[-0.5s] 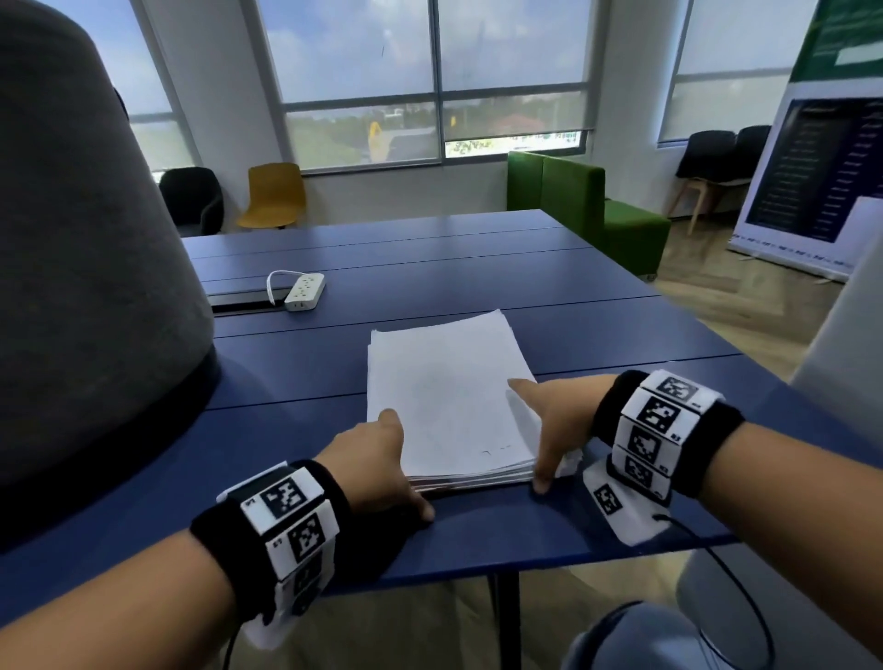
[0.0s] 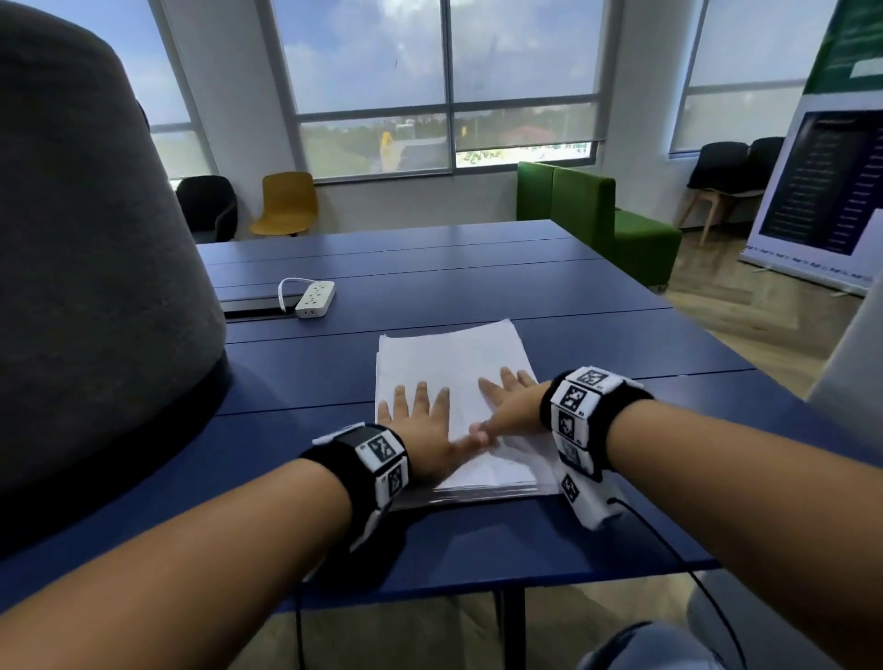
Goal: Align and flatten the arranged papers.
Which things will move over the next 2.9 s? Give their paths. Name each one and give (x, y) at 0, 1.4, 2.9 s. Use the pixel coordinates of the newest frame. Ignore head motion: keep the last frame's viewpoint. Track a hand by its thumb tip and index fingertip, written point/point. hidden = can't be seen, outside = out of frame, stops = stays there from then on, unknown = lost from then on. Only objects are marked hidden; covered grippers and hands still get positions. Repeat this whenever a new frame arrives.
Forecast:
stack of white papers: (459, 406) (470, 421) (463, 409)
left hand: (487, 438)/(443, 386) (462, 384)/(430, 354) (500, 461)/(458, 387)
right hand: (471, 432)/(484, 377) (460, 375)/(479, 344) (472, 431)/(482, 388)

